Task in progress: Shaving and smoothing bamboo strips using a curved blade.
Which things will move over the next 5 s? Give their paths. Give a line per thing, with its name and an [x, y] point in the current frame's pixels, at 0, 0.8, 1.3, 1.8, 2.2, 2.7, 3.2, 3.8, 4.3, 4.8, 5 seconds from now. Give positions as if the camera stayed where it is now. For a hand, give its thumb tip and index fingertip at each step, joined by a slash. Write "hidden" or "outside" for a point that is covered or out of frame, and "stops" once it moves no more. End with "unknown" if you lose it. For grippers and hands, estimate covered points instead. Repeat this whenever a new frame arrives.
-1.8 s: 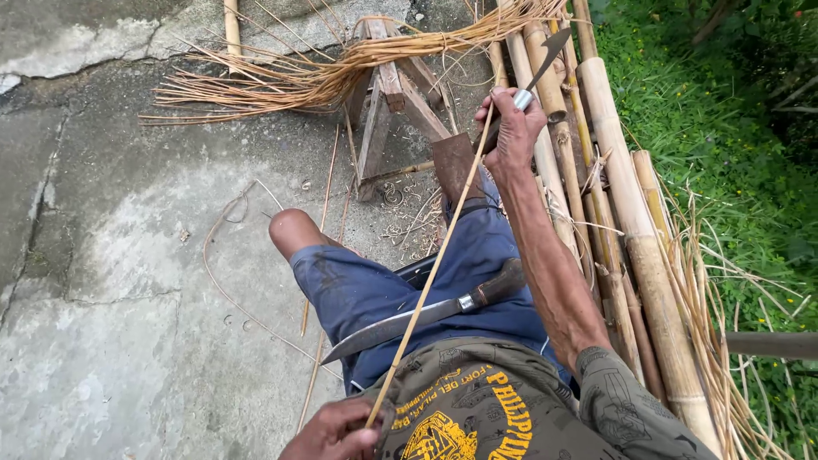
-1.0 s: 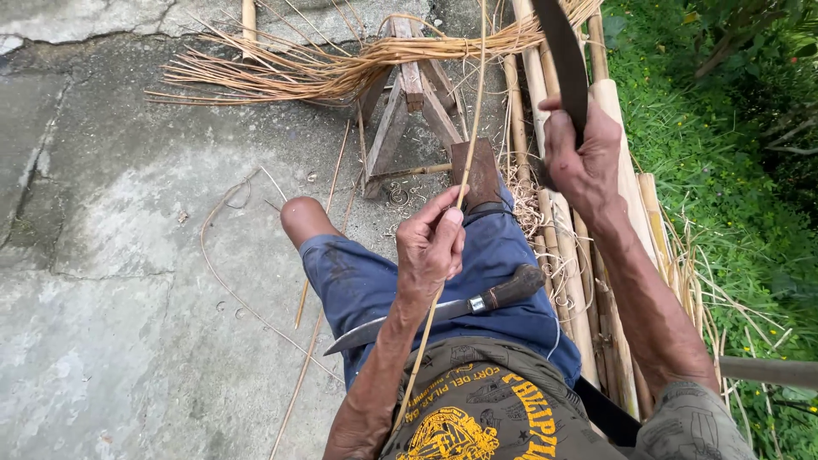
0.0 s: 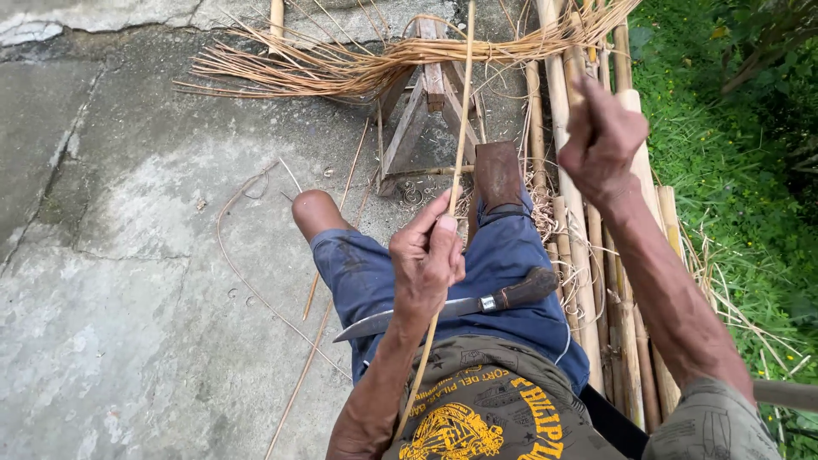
curved knife with wooden handle: [583, 77] [616, 45] [452, 205] [567, 75] [538, 60] [476, 133] [424, 218] [438, 218] [498, 160] [462, 199] [622, 52]
long thin bamboo strip: [452, 211] [441, 216] [445, 225] [450, 215] [473, 229] [452, 212] [438, 195] [451, 195] [444, 214] [458, 222] [447, 220]
left hand: [452, 219]/[461, 191] [438, 237]/[450, 205] [444, 223]/[459, 217] [451, 222]/[462, 202] [468, 243]/[475, 241] [450, 228]/[461, 229] [438, 232]/[447, 234] [445, 238]/[458, 242] [442, 233]/[453, 215] [454, 249]/[463, 244] [447, 250]/[453, 227]
right hand: [575, 102]/[568, 77] [589, 71]/[580, 63] [493, 221]/[479, 167] [556, 93]/[546, 101] [505, 77]/[506, 104] [487, 140]/[479, 140] [472, 229]/[454, 189] [473, 193]/[461, 176] [522, 164]/[506, 138] [507, 149]/[486, 133] [608, 76]/[594, 70]

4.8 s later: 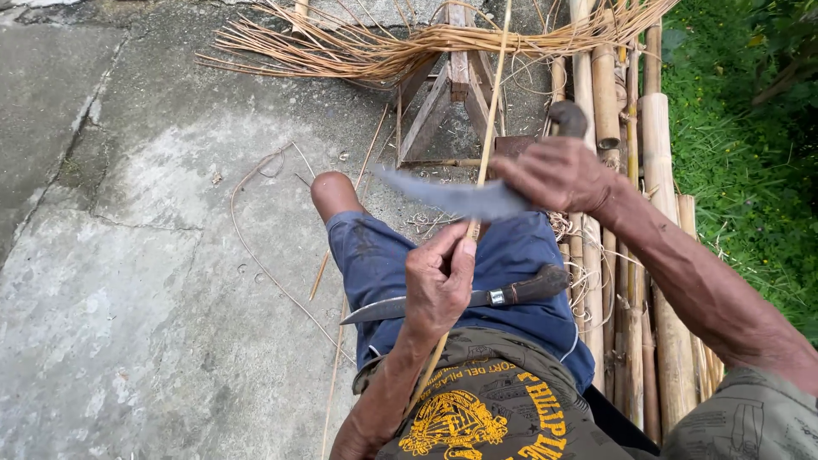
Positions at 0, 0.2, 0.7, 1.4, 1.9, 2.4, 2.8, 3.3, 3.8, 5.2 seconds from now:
curved knife with wooden handle: [479, 201] [653, 63] [467, 217] [513, 130] [579, 52] [508, 160] [457, 211] [575, 153] [453, 219] [551, 87]
long thin bamboo strip: [476, 222] [464, 220] [473, 195] [487, 211] [485, 236] [472, 217] [467, 193] [449, 235] [461, 199] [480, 223]
left hand: [470, 249]/[478, 244] [463, 249]/[470, 227] [470, 233]/[475, 236] [483, 223]/[489, 218] [470, 286]/[474, 286] [468, 238]/[475, 239] [462, 229]/[470, 233] [448, 246]/[458, 246] [461, 237]/[466, 238] [476, 245]/[484, 245]
right hand: [528, 154]/[509, 136] [636, 86]/[622, 79] [512, 231]/[505, 201] [503, 154]/[495, 175] [546, 52]/[559, 70] [519, 160]/[516, 168] [494, 219]/[489, 195] [566, 141]/[567, 157] [493, 230]/[488, 199] [541, 110]/[526, 127]

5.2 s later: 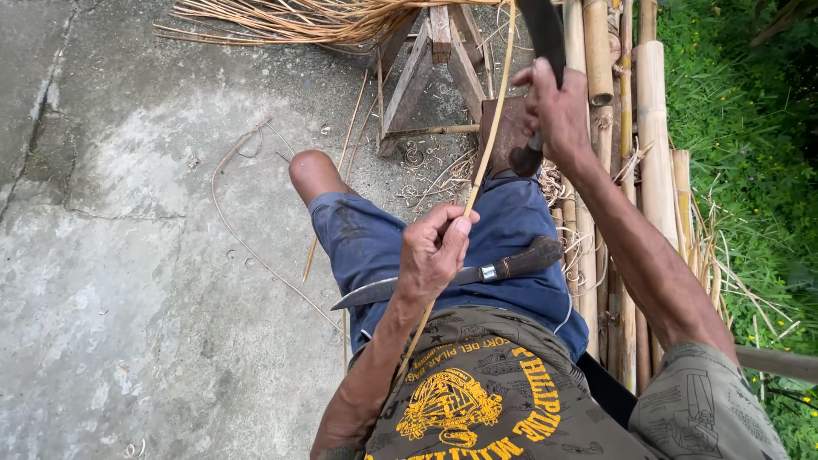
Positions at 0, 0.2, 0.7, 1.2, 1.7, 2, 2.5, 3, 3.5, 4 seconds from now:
curved knife with wooden handle: [547, 41] [484, 157] [476, 195] [532, 146] [481, 197] [614, 92] [469, 204] [559, 112] [533, 141] [552, 128]
long thin bamboo strip: [472, 198] [479, 182] [489, 180] [482, 200] [492, 180] [482, 211] [481, 185] [487, 198] [499, 188] [503, 200]
left hand: [467, 221]/[476, 221] [478, 197]/[486, 202] [484, 210]/[492, 217] [482, 215]/[490, 208] [483, 216]/[487, 213] [476, 229]/[485, 219] [479, 212]/[487, 219] [483, 220]/[490, 218] [492, 167]/[496, 156] [440, 162]/[445, 152]
right hand: [536, 68]/[519, 88] [511, 168]/[513, 168] [511, 197]/[511, 186] [551, 164]/[553, 173] [521, 212]/[518, 183] [599, 116]/[601, 132] [506, 217]/[504, 193] [543, 147]/[524, 163] [507, 186]/[505, 187] [518, 175]/[518, 178]

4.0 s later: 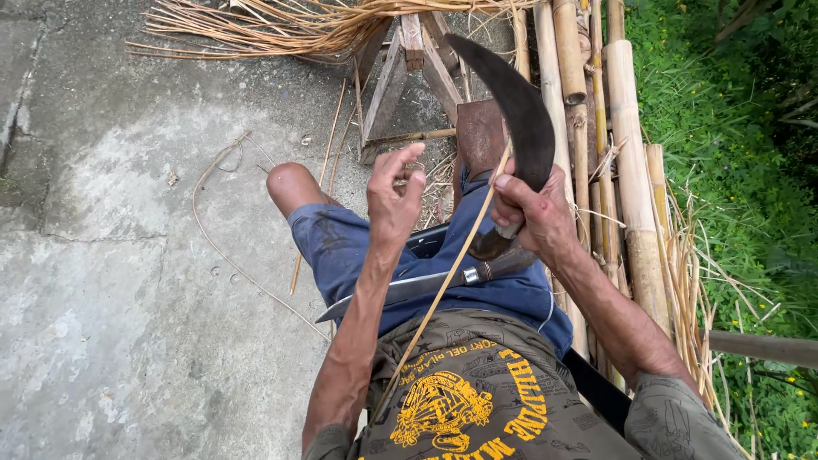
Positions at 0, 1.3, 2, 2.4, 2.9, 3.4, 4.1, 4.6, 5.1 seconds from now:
curved knife with wooden handle: [530, 130] [440, 174] [475, 149] [474, 113] [491, 81] [517, 58] [519, 49] [451, 182] [452, 178]
long thin bamboo strip: [486, 204] [449, 195] [437, 207] [459, 226] [451, 187] [454, 222] [462, 192] [467, 166] [468, 163]
left hand: [421, 169]/[426, 158] [455, 201]/[461, 205] [446, 221]/[450, 205] [448, 240]/[460, 223] [450, 200]/[461, 197] [448, 247]/[452, 233] [459, 215]/[465, 198] [467, 184]/[475, 190] [478, 196]/[473, 194]
right hand: [499, 179]/[499, 182] [462, 186]/[476, 174] [494, 156]/[504, 164] [502, 136]/[508, 144] [458, 111]/[467, 133] [481, 67]/[491, 87] [515, 52]/[492, 75] [488, 190]/[493, 182] [495, 197]/[496, 181]

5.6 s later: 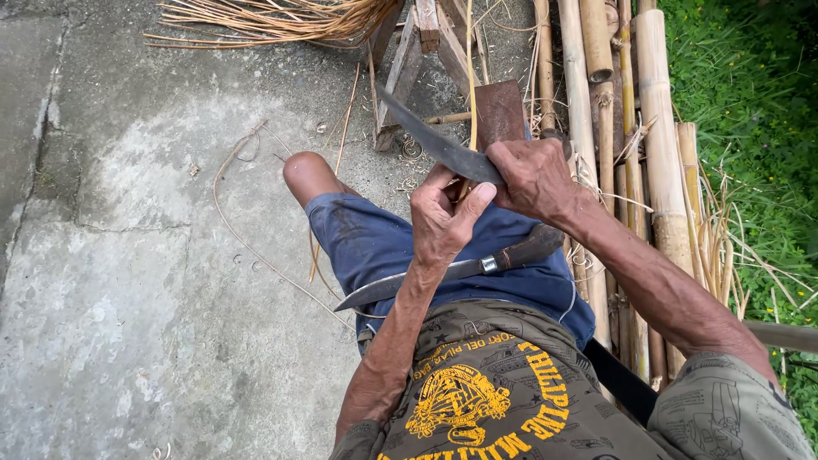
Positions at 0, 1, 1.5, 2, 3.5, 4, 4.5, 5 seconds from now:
curved knife with wooden handle: [460, 158] [496, 103] [459, 177] [455, 175] [501, 32] [551, 44] [446, 154] [459, 128]
long thin bamboo strip: [472, 148] [460, 172] [465, 155] [463, 140] [432, 207] [454, 161] [464, 134] [467, 160]
left hand: [488, 188]/[481, 168] [472, 188]/[465, 172] [469, 183]/[471, 172] [462, 188]/[465, 175] [430, 222]/[435, 227] [454, 170]/[461, 174] [466, 173]/[469, 180] [474, 173]/[473, 167]
right hand: [492, 172]/[500, 164] [525, 129]/[531, 130] [511, 191]/[474, 128] [502, 183]/[454, 145] [489, 2]/[475, 26] [525, 56]/[512, 69] [490, 171]/[488, 145] [483, 152]/[497, 135]

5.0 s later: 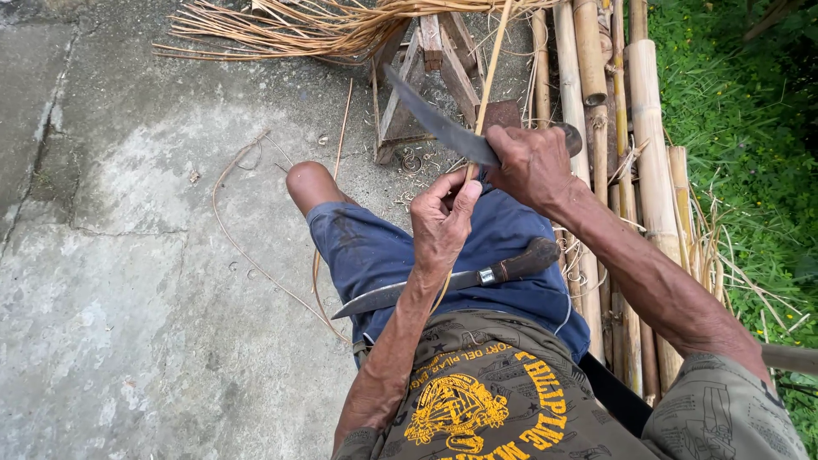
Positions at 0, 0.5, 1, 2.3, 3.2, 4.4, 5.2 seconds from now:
curved knife with wooden handle: [463, 141] [448, 173] [442, 169] [535, 100] [485, 51] [503, 118] [534, 61]
long thin bamboo strip: [470, 171] [467, 156] [459, 154] [472, 170] [446, 173] [435, 169] [432, 176]
left hand: [477, 184]/[476, 178] [479, 189]/[476, 192] [479, 188]/[473, 184] [470, 183]/[479, 174] [449, 195]/[456, 197] [440, 187]/[443, 168] [431, 198]/[439, 182]
right hand: [486, 164]/[500, 148] [481, 182]/[489, 166] [471, 173]/[478, 162] [506, 125]/[495, 131] [478, 64]/[463, 94] [517, 106]/[540, 126] [531, 68]/[551, 97]

